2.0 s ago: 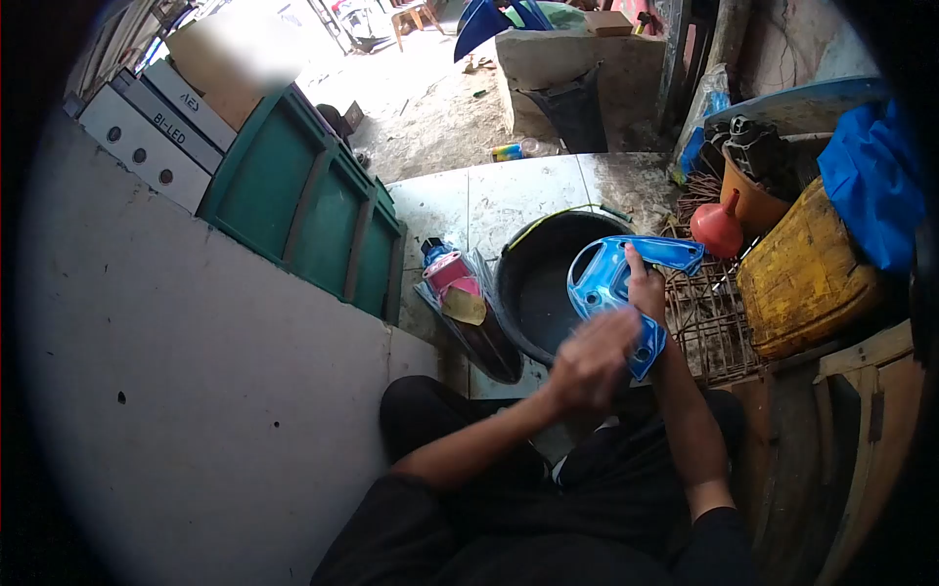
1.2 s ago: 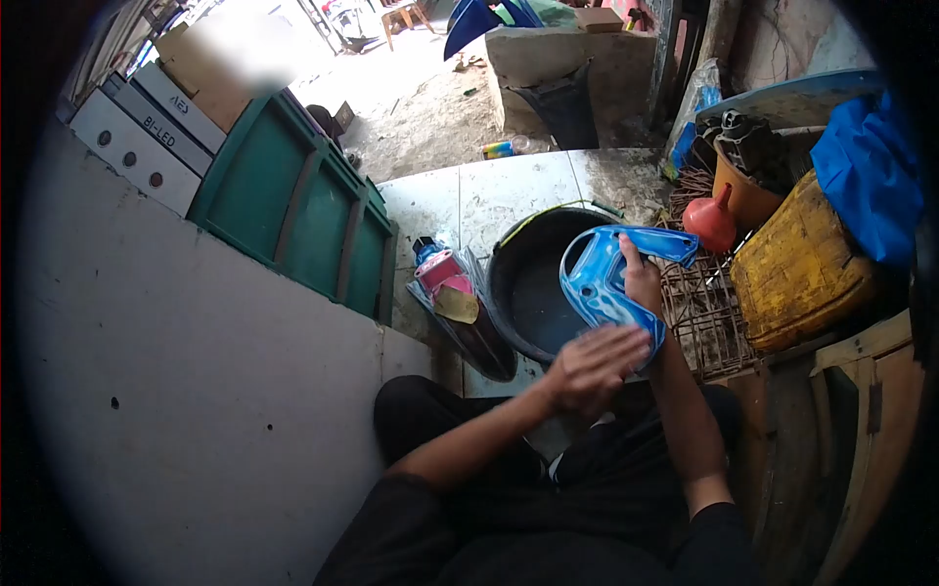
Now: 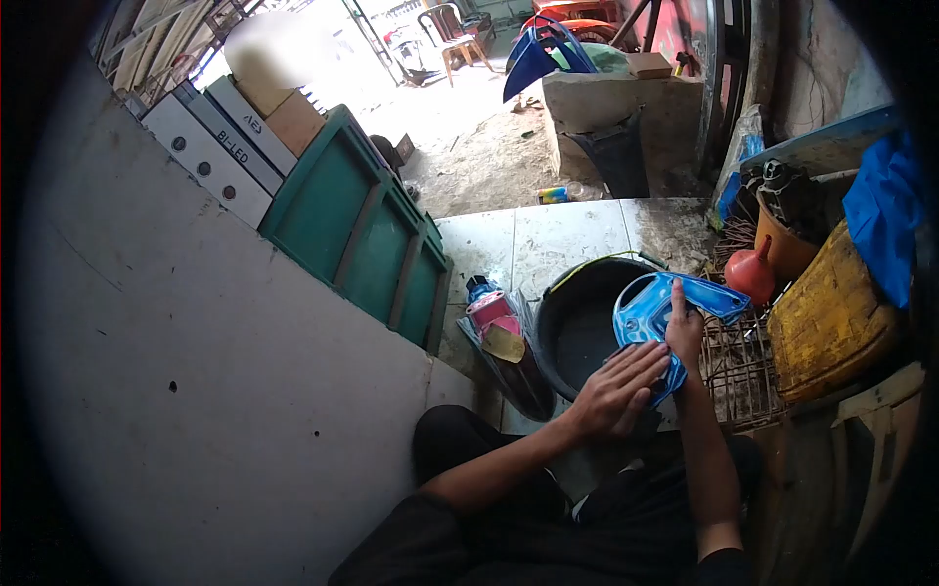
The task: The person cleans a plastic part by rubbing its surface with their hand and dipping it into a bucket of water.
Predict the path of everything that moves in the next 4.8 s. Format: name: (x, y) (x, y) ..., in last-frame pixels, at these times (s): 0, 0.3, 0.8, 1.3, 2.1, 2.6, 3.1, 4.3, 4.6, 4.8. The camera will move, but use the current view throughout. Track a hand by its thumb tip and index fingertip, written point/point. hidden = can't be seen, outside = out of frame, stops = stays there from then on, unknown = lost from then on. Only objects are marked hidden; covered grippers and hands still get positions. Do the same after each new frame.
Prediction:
blue U-shaped plastic part: (650, 308) (664, 290) (658, 278) (645, 334) (641, 324) (644, 328) (650, 345) (649, 348) (647, 338) (645, 325)
left hand: (646, 385)/(662, 354) (649, 381)/(657, 345) (581, 319)/(590, 287) (576, 329)/(594, 293) (626, 342)/(632, 295) (627, 356)/(640, 308) (629, 373)/(647, 328) (622, 377)/(646, 333) (614, 365)/(637, 318) (629, 381)/(656, 344)
right hand: (677, 284)/(661, 316) (687, 284)/(685, 277) (641, 306)/(640, 289) (670, 287)/(644, 291) (664, 297)/(640, 296) (664, 295)/(644, 295) (654, 303)/(638, 303) stops

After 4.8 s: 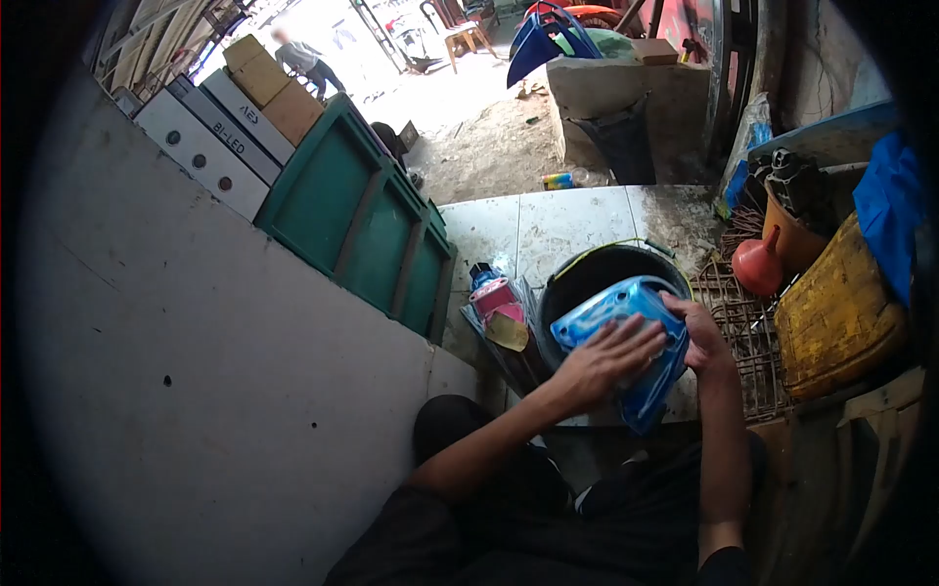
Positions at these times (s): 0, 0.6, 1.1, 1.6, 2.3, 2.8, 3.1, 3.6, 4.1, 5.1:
blue U-shaped plastic part: (650, 315) (620, 349) (623, 332) (621, 323) (639, 293) (612, 339) (629, 321) (648, 285) (665, 290) (682, 296)
small piece of gray sandpaper: hidden (589, 287) (592, 271) (587, 270) (624, 288) (587, 271) (604, 272) hidden hidden (627, 300)
left hand: (633, 373)/(662, 335) (612, 312)/(596, 284) (603, 299)/(593, 270) (605, 308)/(588, 273) (643, 351)/(630, 297) (588, 288)/(580, 266) (613, 315)/(608, 278) (643, 348)/(656, 309) (636, 352)/(641, 313) (630, 339)/(626, 301)
right hand: (661, 293)/(648, 295) (634, 305)/(621, 311) (645, 297)/(620, 303) (630, 315)/(617, 315) (668, 300)/(637, 289) (638, 315)/(613, 302) (648, 306)/(624, 295) (680, 282)/(642, 282) (698, 272)/(653, 271) (724, 292)/(688, 271)

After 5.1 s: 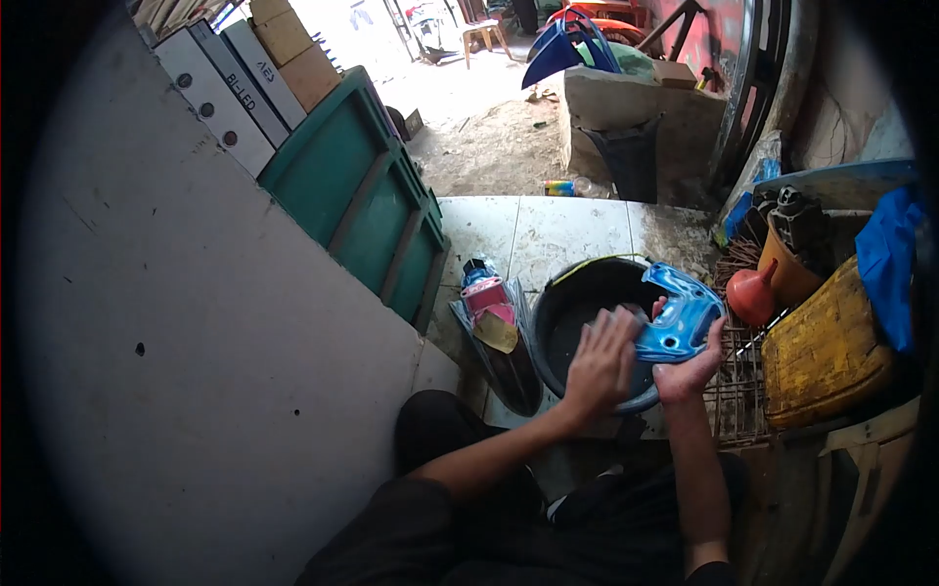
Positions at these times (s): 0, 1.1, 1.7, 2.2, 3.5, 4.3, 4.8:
blue U-shaped plastic part: (684, 315) (664, 319) (667, 315) (675, 314) (678, 337) (679, 328) (663, 318)
small piece of gray sandpaper: (631, 314) (604, 308) (603, 315) (618, 309) hidden (639, 341) (625, 327)
left hand: (630, 352)/(629, 314) (619, 336)/(601, 308) (618, 316)/(608, 305) (621, 334)/(621, 306) (631, 363)/(631, 326) (637, 385)/(633, 343) (641, 368)/(628, 328)
right hand: (725, 316)/(691, 292) (700, 317)/(662, 297) (705, 312)/(667, 292) (715, 310)/(674, 289) (713, 329)/(679, 312) (708, 315)/(678, 304) (689, 313)/(658, 302)

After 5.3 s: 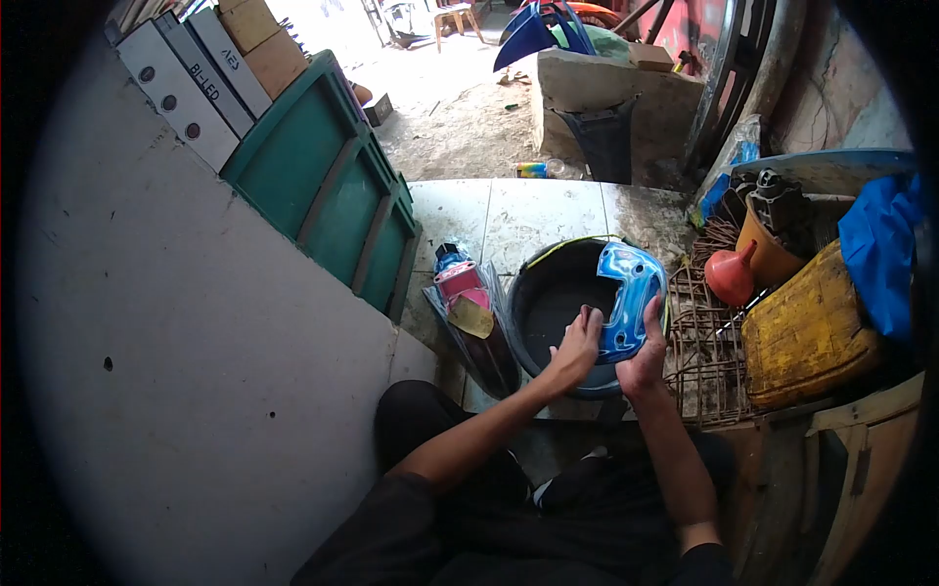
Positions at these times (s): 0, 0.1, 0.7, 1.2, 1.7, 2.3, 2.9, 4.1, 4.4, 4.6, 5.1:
left hand: (607, 322)/(586, 307) (610, 332)/(589, 313) (625, 359)/(607, 322) (603, 339)/(586, 314) (618, 354)/(599, 321) (610, 342)/(581, 314) (614, 345)/(596, 311) (612, 348)/(604, 309) (600, 329)/(592, 300) (612, 353)/(610, 316) (600, 339)/(586, 305)

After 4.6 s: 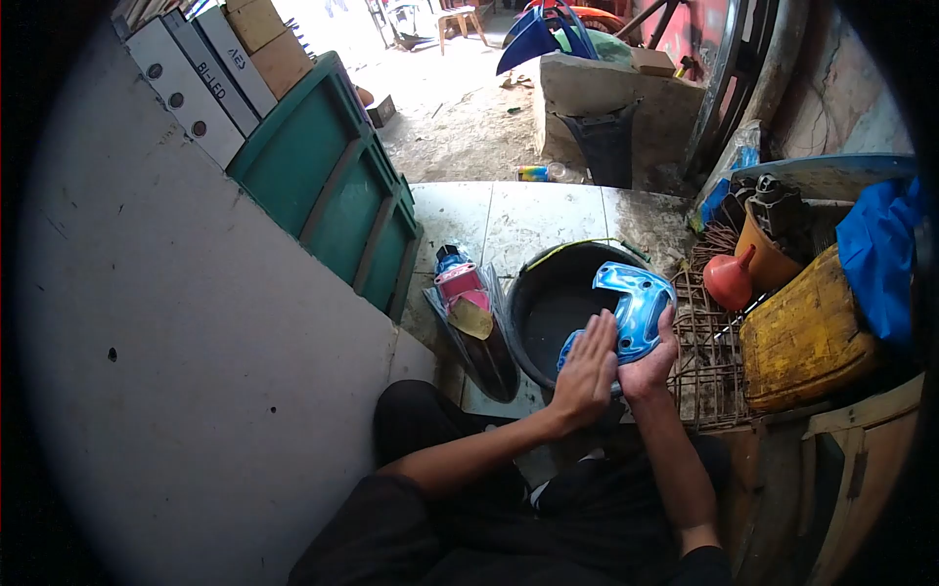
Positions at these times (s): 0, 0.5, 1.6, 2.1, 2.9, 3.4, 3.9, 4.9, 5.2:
left hand: (611, 355)/(609, 319) (600, 341)/(586, 308) (595, 333)/(588, 305) (588, 319)/(575, 293) (576, 311)/(575, 304) (603, 342)/(597, 310) (591, 336)/(582, 311) (583, 324)/(575, 299) (593, 333)/(585, 304)

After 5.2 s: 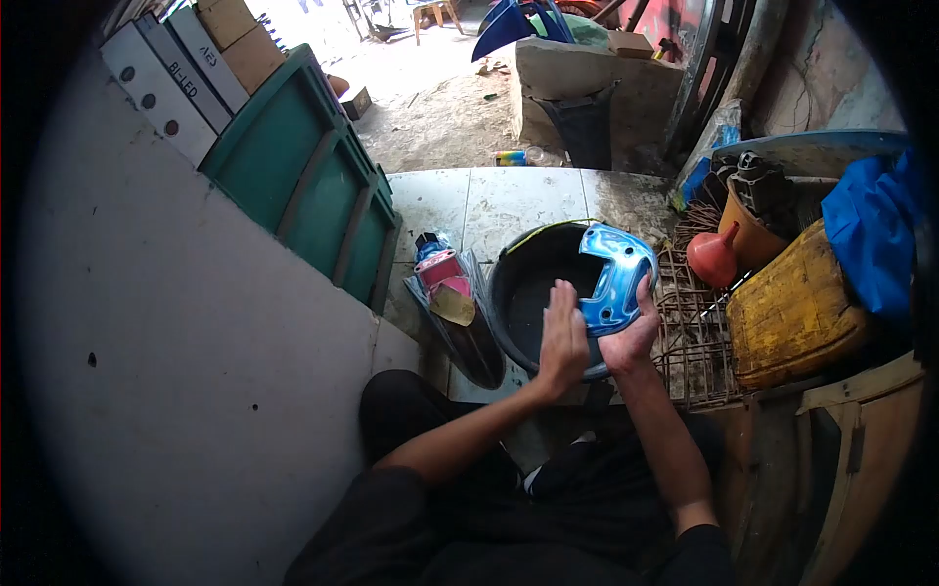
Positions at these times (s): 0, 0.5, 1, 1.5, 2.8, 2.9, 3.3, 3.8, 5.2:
left hand: (576, 313)/(567, 284) (576, 323)/(560, 298) (567, 305)/(552, 280) (585, 321)/(575, 286) (576, 299)/(571, 268) (598, 335)/(601, 295) (567, 294)/(558, 269) (577, 306)/(575, 272) (585, 308)/(581, 272)

